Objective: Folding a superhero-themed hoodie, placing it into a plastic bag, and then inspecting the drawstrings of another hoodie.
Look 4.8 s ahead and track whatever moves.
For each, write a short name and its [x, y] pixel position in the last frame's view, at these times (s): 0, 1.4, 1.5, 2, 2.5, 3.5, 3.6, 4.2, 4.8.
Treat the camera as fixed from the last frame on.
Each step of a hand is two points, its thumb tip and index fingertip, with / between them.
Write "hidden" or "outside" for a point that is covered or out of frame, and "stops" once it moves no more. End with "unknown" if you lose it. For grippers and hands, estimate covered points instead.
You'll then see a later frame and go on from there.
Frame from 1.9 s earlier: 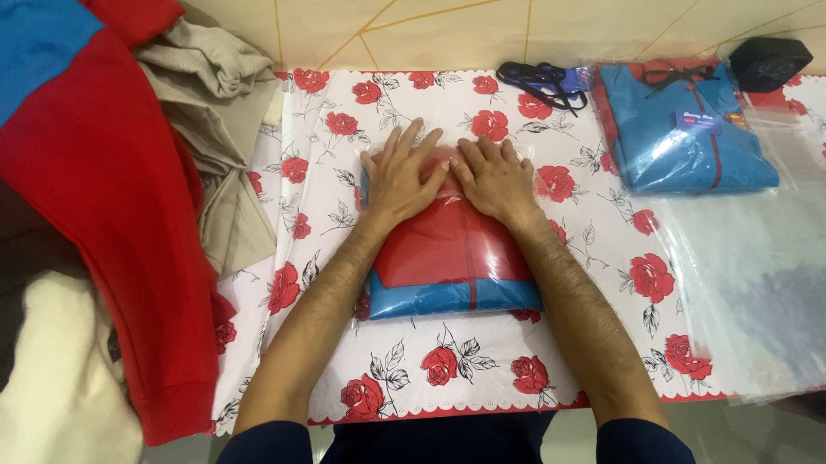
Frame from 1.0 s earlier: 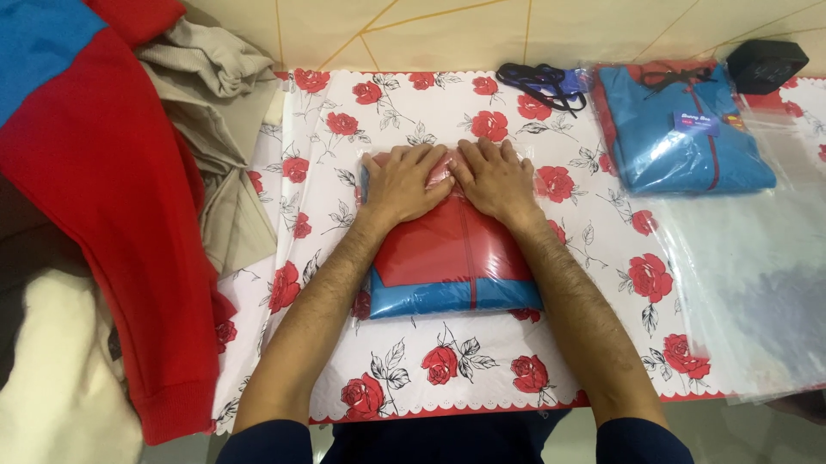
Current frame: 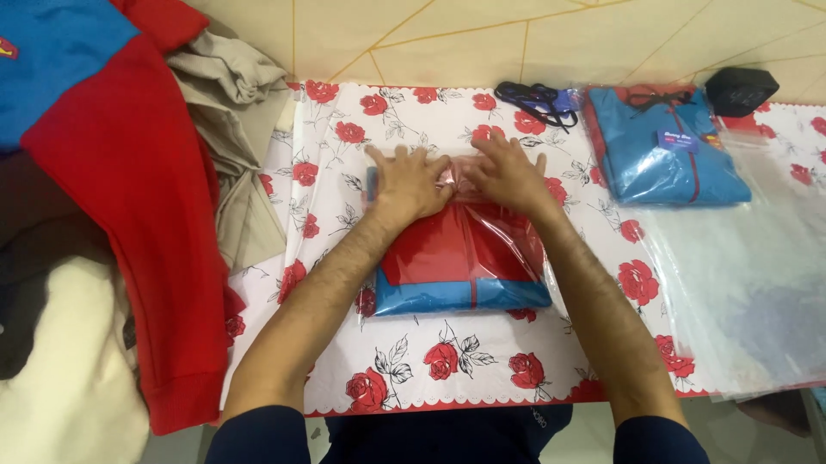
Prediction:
left hand: [451, 185]/[444, 164] [450, 191]/[442, 166] [450, 190]/[442, 163] [458, 198]/[448, 167] [456, 224]/[446, 188] [463, 182]/[457, 166] [464, 180]/[463, 160] [457, 181]/[461, 162] [458, 184]/[443, 157]
right hand: [467, 169]/[472, 140] [457, 188]/[464, 165] [457, 188]/[464, 164] [455, 216]/[463, 184] [459, 216]/[465, 185] [456, 215]/[463, 189] [456, 215]/[463, 189] [461, 168]/[466, 154] [460, 168]/[466, 157]

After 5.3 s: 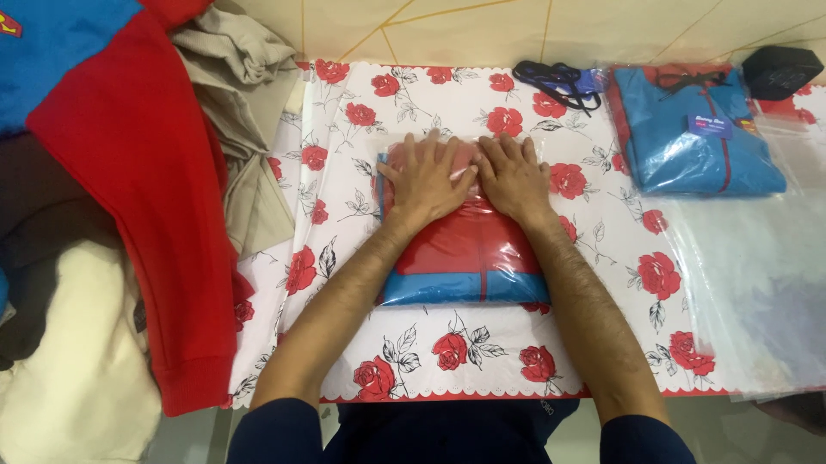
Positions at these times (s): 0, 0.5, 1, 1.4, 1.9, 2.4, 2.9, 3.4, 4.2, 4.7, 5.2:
folded blue and red hoodie in clear plastic bag: [465, 223] [459, 222] [467, 211] [484, 213] [530, 163] [482, 209] [483, 210] [480, 210] [481, 212] stops
left hand: [472, 169]/[456, 142] [392, 185]/[372, 175] [399, 164]/[393, 150] [449, 143]/[442, 116] [425, 115]/[411, 91] [394, 136]/[399, 143] [400, 151]/[384, 130] [465, 162]/[446, 131] [468, 164]/[448, 131] [481, 236]/[468, 189] [449, 198]/[426, 166]
right hand: [477, 155]/[482, 142] [475, 153]/[481, 142] [479, 147]/[498, 123] [407, 127]/[452, 126] [543, 76]/[527, 67] [541, 149]/[540, 150] [547, 157]/[564, 139] [483, 151]/[500, 127] [486, 153]/[503, 129] [483, 214]/[489, 183] [523, 191]/[546, 163]

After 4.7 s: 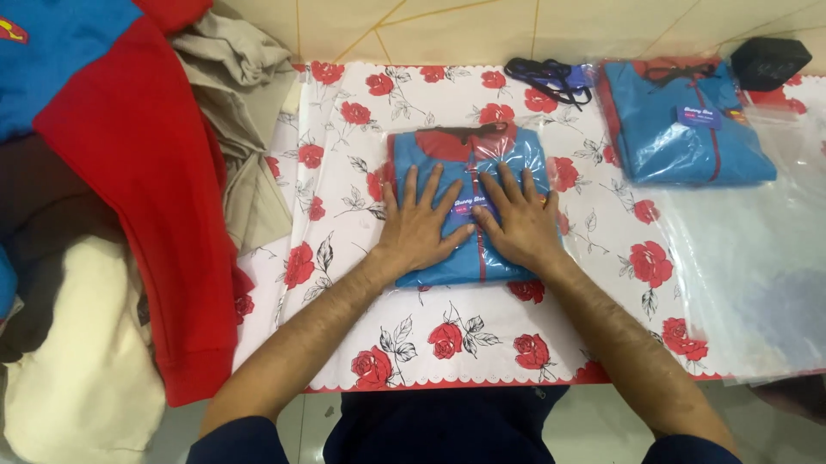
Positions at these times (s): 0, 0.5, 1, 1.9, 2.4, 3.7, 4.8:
folded blue and red hoodie in clear plastic bag: [470, 206] [482, 204] [501, 198] [724, 63] [747, 58] [755, 59] [675, 104]
left hand: [472, 228]/[459, 182] [441, 192]/[417, 160] [419, 178]/[398, 152] [613, 81]/[615, 30] [645, 91]/[633, 50] [625, 122]/[618, 84] [416, 212]/[414, 189]
right hand: [474, 206]/[481, 176] [513, 182]/[535, 155] [533, 180]/[548, 179] [729, 93]/[749, 80] [758, 88]/[773, 75] [715, 85]/[726, 77] [457, 198]/[469, 168]

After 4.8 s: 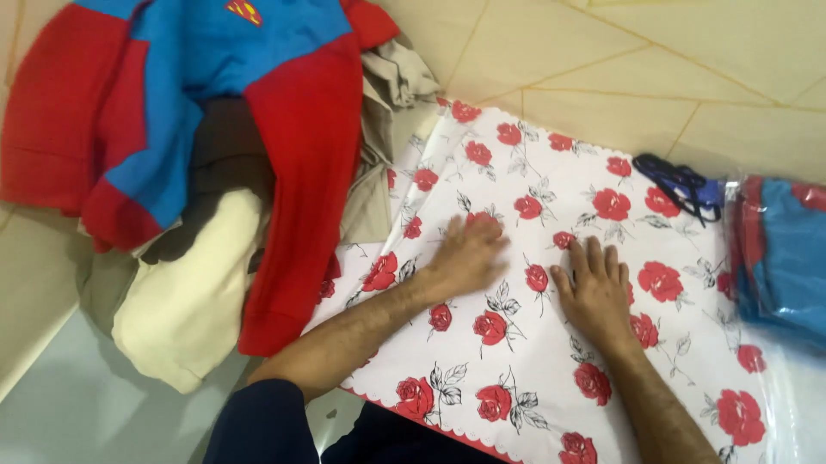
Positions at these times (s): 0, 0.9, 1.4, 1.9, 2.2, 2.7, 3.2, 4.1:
loose blue and red Superman hoodie: [206, 64] [261, 98] [422, 244] [451, 255] [442, 261] [449, 276] [457, 285] [483, 288]
left hand: [507, 265]/[511, 242] [454, 191]/[457, 183] [558, 380]/[570, 376] [511, 257]/[514, 221] [474, 247]/[476, 222] [474, 293]/[510, 283] [478, 300]/[510, 274] [526, 305]/[542, 266]
right hand: [552, 268]/[573, 243] [556, 266]/[563, 250] [542, 278]/[548, 246] [598, 301]/[587, 286] [584, 307]/[578, 302] [591, 279]/[608, 237] [602, 316]/[599, 307] [660, 336]/[709, 365]

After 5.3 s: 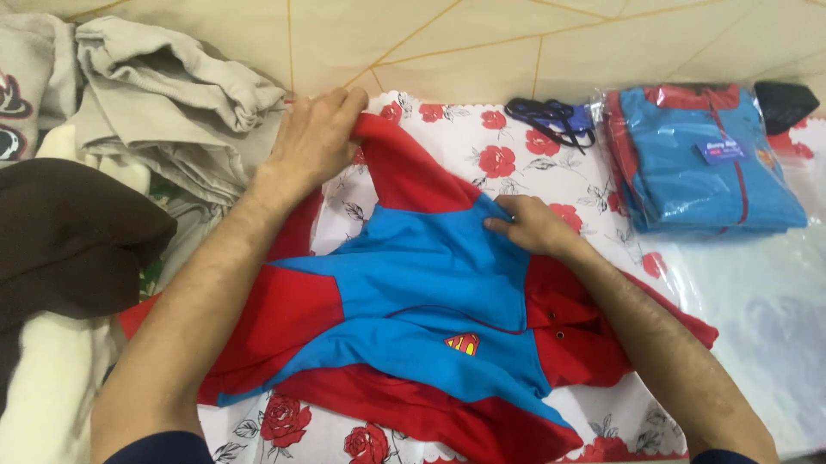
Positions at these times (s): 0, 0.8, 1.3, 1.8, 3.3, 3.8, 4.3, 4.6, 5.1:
loose blue and red Superman hoodie: [400, 303] [432, 276] [418, 272] [419, 273] [403, 258] stops
left hand: [356, 134]/[360, 108] [351, 265]/[357, 269] [328, 186]/[316, 172] [334, 85]/[320, 72] [338, 230]/[338, 194] [321, 342]/[316, 323] [289, 299]/[307, 289] [329, 304]/[338, 300] [429, 375]/[415, 324]
right hand: [484, 220]/[489, 221] [517, 172]/[528, 165] [517, 171]/[527, 149] [464, 117]/[468, 111] [458, 230]/[456, 196] [450, 374]/[474, 359] outside [459, 392]/[456, 366] [459, 350]/[447, 349]

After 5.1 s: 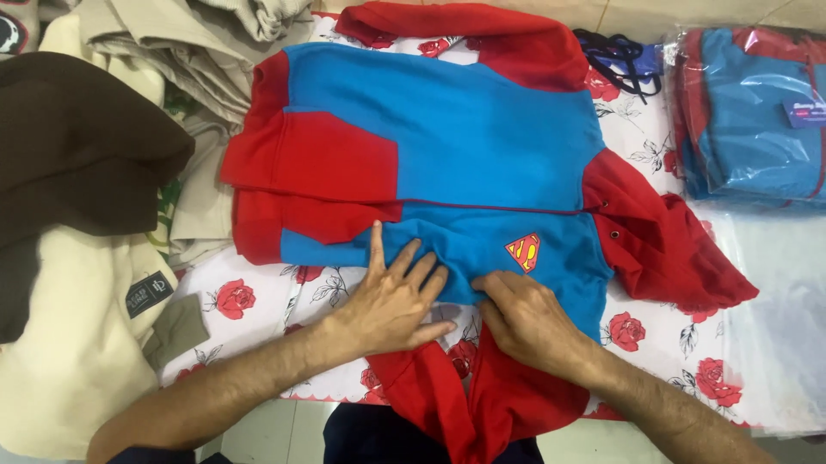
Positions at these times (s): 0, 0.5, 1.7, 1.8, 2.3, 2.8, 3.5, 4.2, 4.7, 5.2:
loose blue and red Superman hoodie: [432, 204] [431, 207] [440, 200] [436, 198] [422, 200] [349, 206] stops
bunch of black drawstrings: [619, 62] [619, 62] [619, 62] [619, 62] [619, 62] [619, 62] [619, 62] [619, 62] [619, 62] [601, 80]
left hand: [453, 322]/[443, 270] [338, 264]/[356, 261] [221, 286]/[239, 258] [288, 252]/[290, 202] [424, 218]/[432, 183] [314, 224]/[326, 189] [514, 239]/[526, 191] [511, 235]/[519, 194] [514, 230]/[518, 191] [511, 219]/[512, 188]
right hand: [486, 301]/[474, 298] [488, 314]/[479, 314] [532, 264]/[540, 211] [552, 231]/[569, 203] [526, 241]/[534, 195] [456, 252]/[454, 203] [633, 218]/[638, 212] [630, 181]/[629, 184] [638, 100]/[642, 81] [626, 93]/[628, 90]

